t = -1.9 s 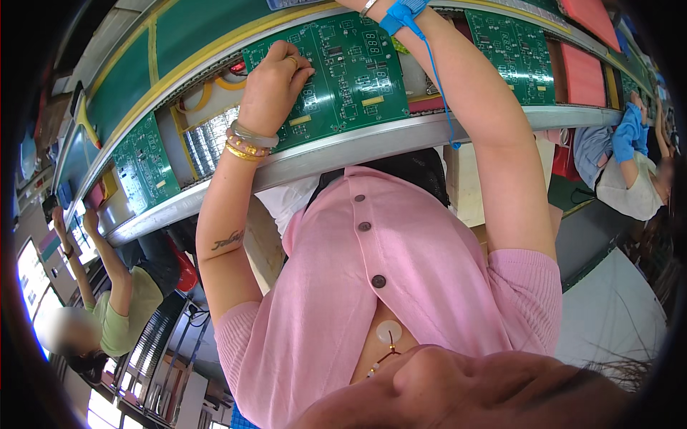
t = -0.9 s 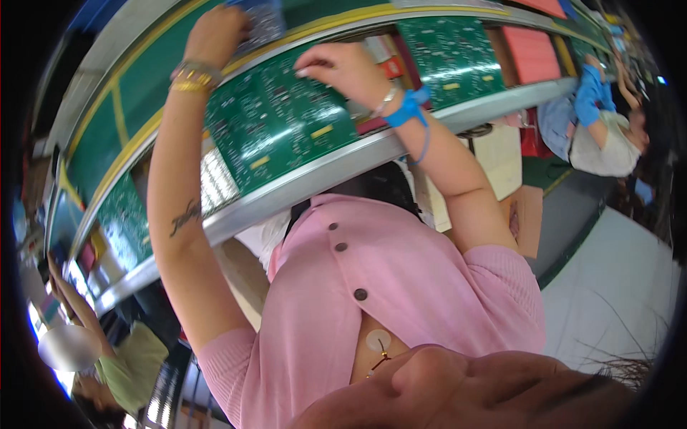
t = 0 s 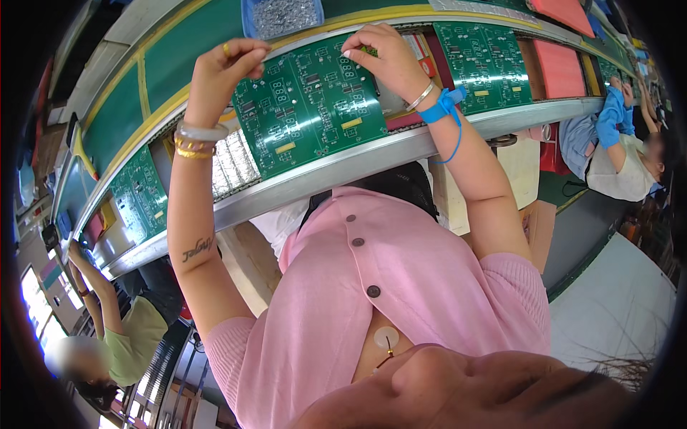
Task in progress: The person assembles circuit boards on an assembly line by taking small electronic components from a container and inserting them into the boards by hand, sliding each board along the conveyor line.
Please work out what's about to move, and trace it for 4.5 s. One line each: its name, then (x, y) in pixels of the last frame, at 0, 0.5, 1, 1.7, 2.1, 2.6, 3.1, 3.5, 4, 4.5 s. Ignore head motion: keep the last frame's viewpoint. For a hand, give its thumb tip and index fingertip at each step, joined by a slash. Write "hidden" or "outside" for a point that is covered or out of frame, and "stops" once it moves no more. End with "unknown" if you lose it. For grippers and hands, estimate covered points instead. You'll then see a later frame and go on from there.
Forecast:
left hand: (260, 51)/(266, 47) (241, 106)/(246, 98) (244, 108)/(247, 99) (259, 101)/(259, 100) (275, 107)/(265, 104) (277, 104)/(272, 100) (247, 108)/(257, 98) (256, 123)/(262, 118) (260, 128)/(263, 119) (267, 121)/(268, 112)
right hand: (348, 56)/(349, 52) (339, 54)/(342, 51) (336, 55)/(340, 50) (292, 6)/(299, 7) (280, 10)/(285, 10) (283, 13)/(284, 11) (350, 86)/(347, 80) (354, 82)/(351, 75) (347, 83)/(345, 76) (332, 44)/(330, 38)

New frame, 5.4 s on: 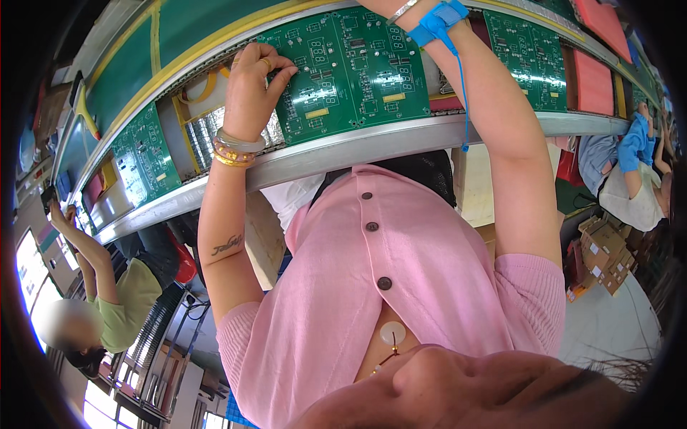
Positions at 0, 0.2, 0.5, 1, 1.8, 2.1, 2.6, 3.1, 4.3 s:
green circuit board: (345, 71) (345, 71) (345, 71) (345, 71) (345, 71) (372, 61) (574, 78) stops
green circuit board: (145, 157) (145, 157) (145, 157) (145, 157) (145, 157) (145, 157) (145, 157) (156, 133) (333, 73)
left hand: (293, 72)/(289, 64) (292, 73)/(292, 63) (293, 75)/(296, 63) (254, 61)/(246, 60) (264, 64)/(256, 65) (295, 56)/(285, 55) (310, 71)/(305, 46) (132, 164)/(125, 146) (282, 9)/(278, 7)
right hand: outside outside outside (397, 53)/(395, 46) (390, 57)/(390, 49) (335, 155)/(319, 135) (347, 145)/(343, 113) (488, 91)/(492, 79) outside

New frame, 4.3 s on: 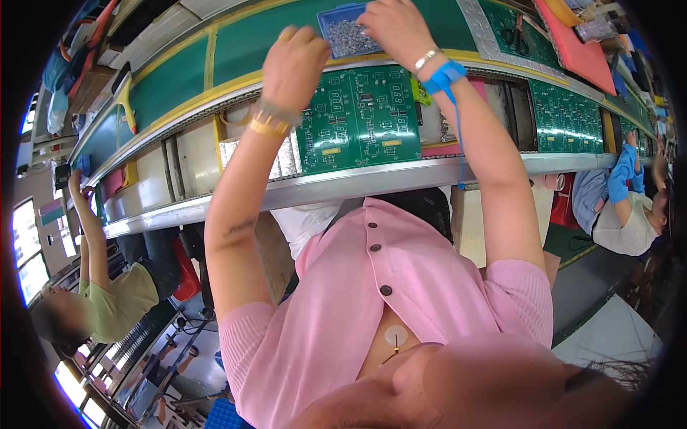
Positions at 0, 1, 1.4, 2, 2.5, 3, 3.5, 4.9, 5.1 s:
left hand: (325, 59)/(322, 56) (339, 100)/(340, 95) (342, 103)/(339, 96) (341, 104)/(344, 96) (344, 38)/(341, 38) (356, 35)/(353, 34) (346, 97)/(349, 91) (355, 84)/(351, 77) (356, 40)/(356, 38)
right hand: (370, 22)/(375, 21) (398, 69)/(398, 61) (405, 73)/(405, 65) (405, 75)/(403, 66) (418, 94)/(417, 88) (411, 97)/(415, 94) (407, 66)/(410, 64) (413, 92)/(414, 85) (419, 109)/(415, 100)

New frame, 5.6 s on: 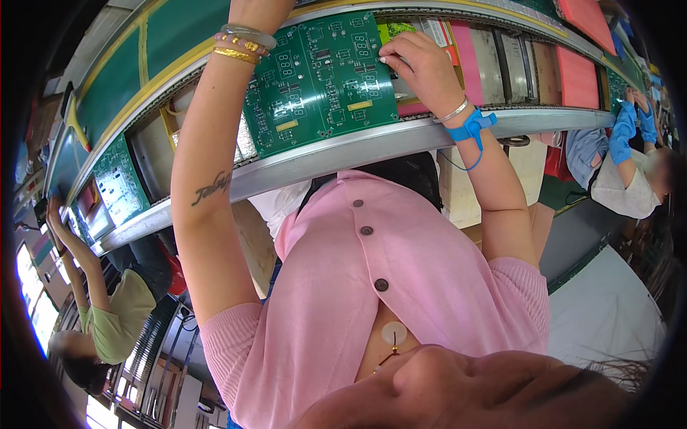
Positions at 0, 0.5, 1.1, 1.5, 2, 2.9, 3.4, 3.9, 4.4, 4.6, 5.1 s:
left hand: outside (255, 94)/(259, 83) (291, 78)/(285, 72) (297, 70)/(287, 71) (311, 70)/(302, 67) outside outside (277, 78)/(278, 66) (281, 79)/(280, 71) (278, 80)/(279, 72) (291, 81)/(291, 71)
right hand: (385, 61)/(386, 55) (373, 48)/(369, 39) outside outside (360, 17)/(366, 12) (372, 57)/(376, 51) (365, 58)/(371, 52) outside outside (309, 7)/(313, 3) (373, 44)/(372, 34)

